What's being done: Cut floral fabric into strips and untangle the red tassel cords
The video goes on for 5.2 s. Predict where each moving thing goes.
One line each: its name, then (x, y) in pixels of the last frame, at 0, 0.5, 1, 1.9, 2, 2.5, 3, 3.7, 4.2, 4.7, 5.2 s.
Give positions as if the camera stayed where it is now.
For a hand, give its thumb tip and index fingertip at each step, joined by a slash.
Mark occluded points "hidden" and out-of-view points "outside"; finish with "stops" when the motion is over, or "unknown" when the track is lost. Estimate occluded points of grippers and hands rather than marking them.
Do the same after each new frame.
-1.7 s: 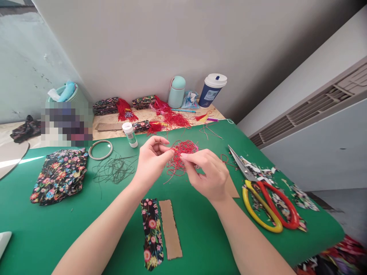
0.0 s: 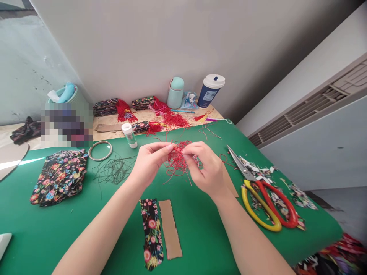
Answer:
thin red tassel cord: (178, 150) (170, 151) (161, 143) (174, 151) (173, 151) (177, 150) (177, 150) (179, 154) (180, 154) (178, 153) (180, 149)
left hand: (176, 146)/(176, 146) (171, 141)/(170, 145) (158, 135)/(156, 136) (175, 147)/(175, 144) (175, 147)/(174, 143) (179, 152)/(176, 151) (176, 153)/(176, 152) (176, 160)/(172, 152) (172, 161)/(175, 156) (171, 161)/(177, 154) (172, 155)/(165, 146)
right hand: (187, 154)/(183, 157) (182, 163)/(180, 167) (196, 145)/(195, 152) (177, 155)/(176, 158) (178, 154)/(177, 157) (182, 153)/(179, 156) (183, 152)/(181, 155) (187, 148)/(185, 150) (187, 147)/(185, 151) (184, 150)/(182, 155) (200, 141)/(199, 144)

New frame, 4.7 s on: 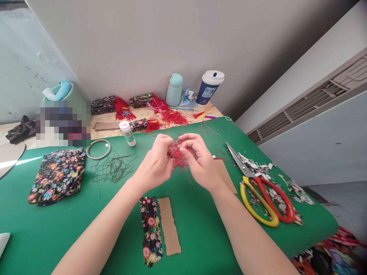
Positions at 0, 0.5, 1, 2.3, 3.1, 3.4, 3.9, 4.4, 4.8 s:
thin red tassel cord: (177, 150) (178, 147) (177, 148) (174, 148) (172, 167) (171, 165) (175, 152) stops
left hand: (169, 158)/(175, 151) (170, 153)/(163, 144) (176, 151)/(164, 143) (176, 147)/(176, 148) (162, 164)/(174, 162) (164, 168)/(175, 163) (172, 152)/(171, 153) (175, 149)/(172, 153) (174, 147)/(171, 151)
right hand: (182, 148)/(181, 152) (198, 138)/(197, 141) (186, 145)/(185, 146) (180, 150)/(176, 147) (179, 173)/(175, 174) (174, 166)/(176, 170) (177, 151)/(179, 150) (175, 153)/(181, 149) (176, 153)/(173, 153)

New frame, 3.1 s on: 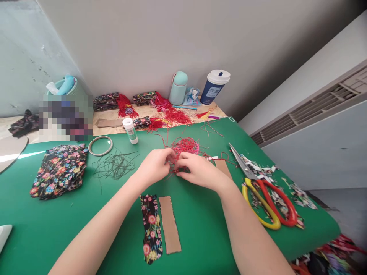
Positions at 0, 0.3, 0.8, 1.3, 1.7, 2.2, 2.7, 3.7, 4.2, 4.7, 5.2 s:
thin red tassel cord: (174, 166) (174, 164) (179, 151) (179, 150) (177, 150) (177, 150) (178, 149) (182, 150) (179, 148) (183, 144) (181, 144)
left hand: (165, 163)/(177, 161) (166, 167)/(178, 162) (176, 151)/(175, 152) (178, 148)/(176, 152) (177, 146)/(175, 149) (181, 152)/(175, 145) (179, 150)/(177, 145) (178, 152)/(177, 149) (175, 149)/(180, 148) (172, 148)/(172, 145) (178, 147)/(174, 145)
right hand: (181, 172)/(177, 173) (177, 165)/(179, 169) (181, 150)/(182, 149) (179, 152)/(185, 148) (179, 152)/(177, 152) (180, 150)/(180, 153) (183, 149)/(180, 153) (187, 146)/(186, 152) (186, 148)/(184, 152) (202, 139)/(201, 142) (195, 142)/(195, 143)

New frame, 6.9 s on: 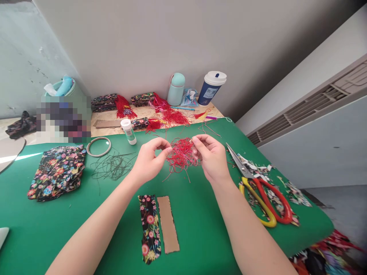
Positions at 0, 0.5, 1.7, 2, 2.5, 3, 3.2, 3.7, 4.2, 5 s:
thin red tassel cord: (183, 145) (183, 145) (176, 149) (174, 149) (178, 148) (173, 149) (173, 149) (172, 148) (180, 147) (179, 147)
left hand: (171, 147)/(170, 152) (162, 140)/(163, 144) (175, 147)/(169, 139) (171, 145)/(166, 139) (175, 146)/(167, 140) (175, 145)/(172, 144) (176, 146)/(174, 143) (174, 142)/(173, 142) (178, 145)/(175, 149) (177, 145)/(173, 142)
right hand: (191, 138)/(194, 140) (194, 140)/(194, 142) (178, 149)/(179, 145) (174, 152)/(177, 151) (186, 145)/(182, 149) (176, 153)/(175, 155) (176, 153)/(173, 155) (178, 153)/(172, 154) (189, 143)/(188, 148) (184, 146)/(184, 150)

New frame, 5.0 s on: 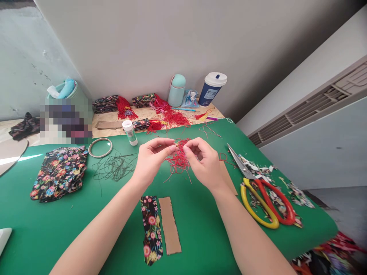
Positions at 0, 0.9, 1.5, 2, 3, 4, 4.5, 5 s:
left hand: (178, 146)/(174, 143) (174, 153)/(176, 155) (168, 148)/(170, 149) (173, 151)/(177, 157) (178, 148)/(174, 149) (185, 154)/(183, 155) (178, 152)/(182, 157) (175, 149)/(176, 153)
right hand: (185, 147)/(185, 151) (184, 148)/(184, 153) (180, 152)/(181, 156) (178, 150)/(179, 155) (181, 147)/(180, 151) (186, 147)/(184, 151) (186, 147)/(185, 150) (193, 143)/(189, 145)

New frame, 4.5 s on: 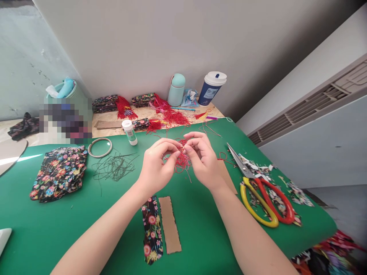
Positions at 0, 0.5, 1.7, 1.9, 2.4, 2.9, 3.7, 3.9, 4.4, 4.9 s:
left hand: (178, 151)/(182, 156) (175, 148)/(176, 153) (176, 152)/(180, 156) (180, 152)/(182, 155) (185, 149)/(183, 153) (187, 156)/(178, 148) (183, 152)/(181, 156) (182, 151)/(182, 155) (180, 150)/(180, 154) (176, 151)/(179, 154)
right hand: (186, 146)/(185, 150) (193, 142)/(189, 145) (188, 148)/(189, 156) (189, 148)/(189, 155) (192, 147)/(193, 154) (188, 147)/(192, 154) (189, 147)/(194, 155) (187, 149)/(193, 157) (184, 152)/(188, 158) (184, 148)/(188, 155)

